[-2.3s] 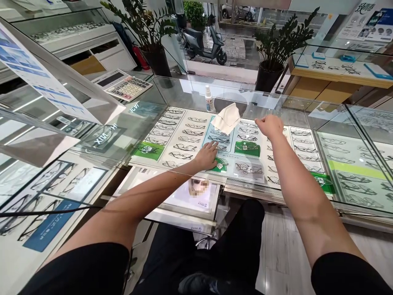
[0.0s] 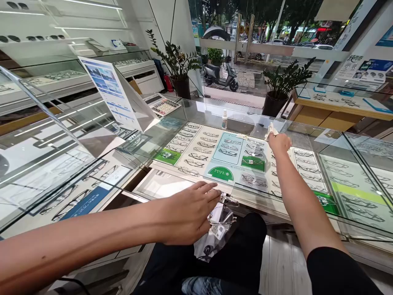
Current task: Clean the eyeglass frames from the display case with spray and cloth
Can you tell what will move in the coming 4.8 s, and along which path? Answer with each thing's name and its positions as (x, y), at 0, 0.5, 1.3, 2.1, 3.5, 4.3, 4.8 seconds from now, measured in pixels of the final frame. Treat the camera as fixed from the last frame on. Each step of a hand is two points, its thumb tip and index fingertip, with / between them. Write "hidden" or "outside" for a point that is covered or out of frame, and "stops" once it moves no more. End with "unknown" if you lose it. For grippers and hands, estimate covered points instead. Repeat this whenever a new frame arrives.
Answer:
rimless eyeglasses with tag: (223, 211) (227, 143) (228, 152) (224, 154) stops
black round-rim eyeglasses: (228, 152) (228, 152) (228, 152) (228, 152) (228, 152) (217, 166) (202, 211)
left hand: (209, 223)/(224, 202) (226, 151)/(227, 143) (224, 153)/(231, 139) (223, 210)/(220, 210) (227, 154)/(233, 148) (214, 171)/(222, 168) (195, 204)/(209, 203)
right hand: (272, 132)/(274, 138) (271, 133)/(274, 138) (270, 133)/(272, 138) (270, 135)/(272, 138) (266, 132)/(265, 132) (266, 131)/(266, 135) (236, 126)/(238, 124)

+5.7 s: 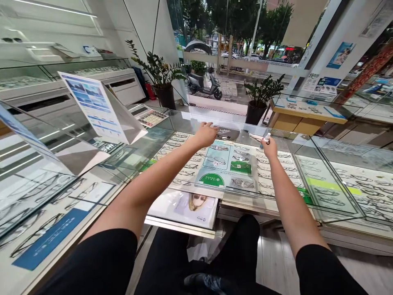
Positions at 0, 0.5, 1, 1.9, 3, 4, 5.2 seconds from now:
black round-rim eyeglasses: (220, 134) (220, 143) stops
thin rose-gold eyeglasses: hidden hidden hidden (219, 153) (217, 155) (206, 202) (219, 136)
left hand: (215, 135)/(217, 135) (215, 140)/(218, 141) (217, 142)/(218, 143) (223, 210)/(219, 211) (225, 160)/(224, 153) (220, 223)/(212, 215) (220, 135)/(220, 135)

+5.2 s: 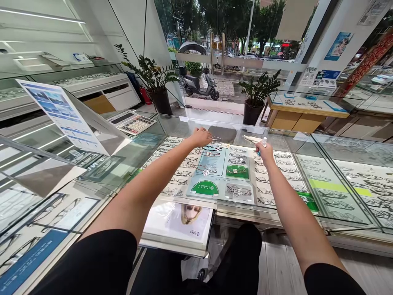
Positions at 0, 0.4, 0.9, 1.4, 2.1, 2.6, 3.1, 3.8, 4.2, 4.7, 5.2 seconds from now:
dark thin-rim eyeglasses: (169, 192) (169, 192) (169, 192) (169, 192) (173, 189) (174, 189) (162, 205) (157, 184) (177, 155) (180, 157) (177, 161)
left hand: (212, 138)/(213, 139) (206, 144)/(208, 144) (159, 229)/(155, 232) (169, 194)/(176, 188) (177, 188)/(181, 183) (177, 189)/(184, 184) (162, 202)/(170, 202) (154, 176)/(169, 174) (171, 153)/(175, 154) (172, 160)/(177, 157) (161, 227)/(161, 227)

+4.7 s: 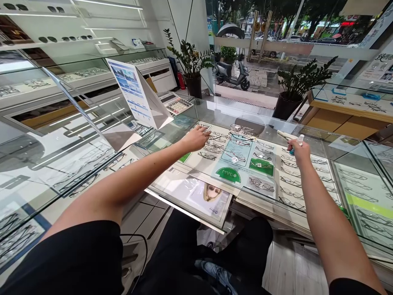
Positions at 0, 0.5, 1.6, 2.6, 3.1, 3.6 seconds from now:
black-rim eyeglasses: (202, 156) (202, 156) (206, 155) hidden hidden (212, 134)
thin metal-rim eyeglasses: hidden hidden (210, 153) (212, 179) (213, 203) (213, 203)
left hand: (204, 141)/(209, 140) (194, 195)/(194, 196) (207, 157)/(211, 154) unknown

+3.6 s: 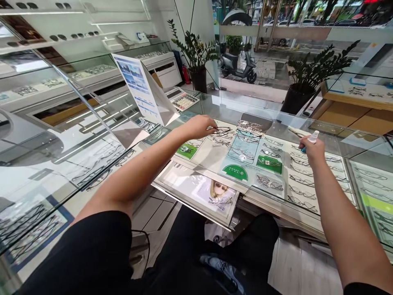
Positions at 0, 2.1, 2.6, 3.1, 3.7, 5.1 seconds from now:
thin metal-rim eyeglasses: (220, 200) (220, 200) (220, 200) (220, 199) (220, 199) (221, 136)

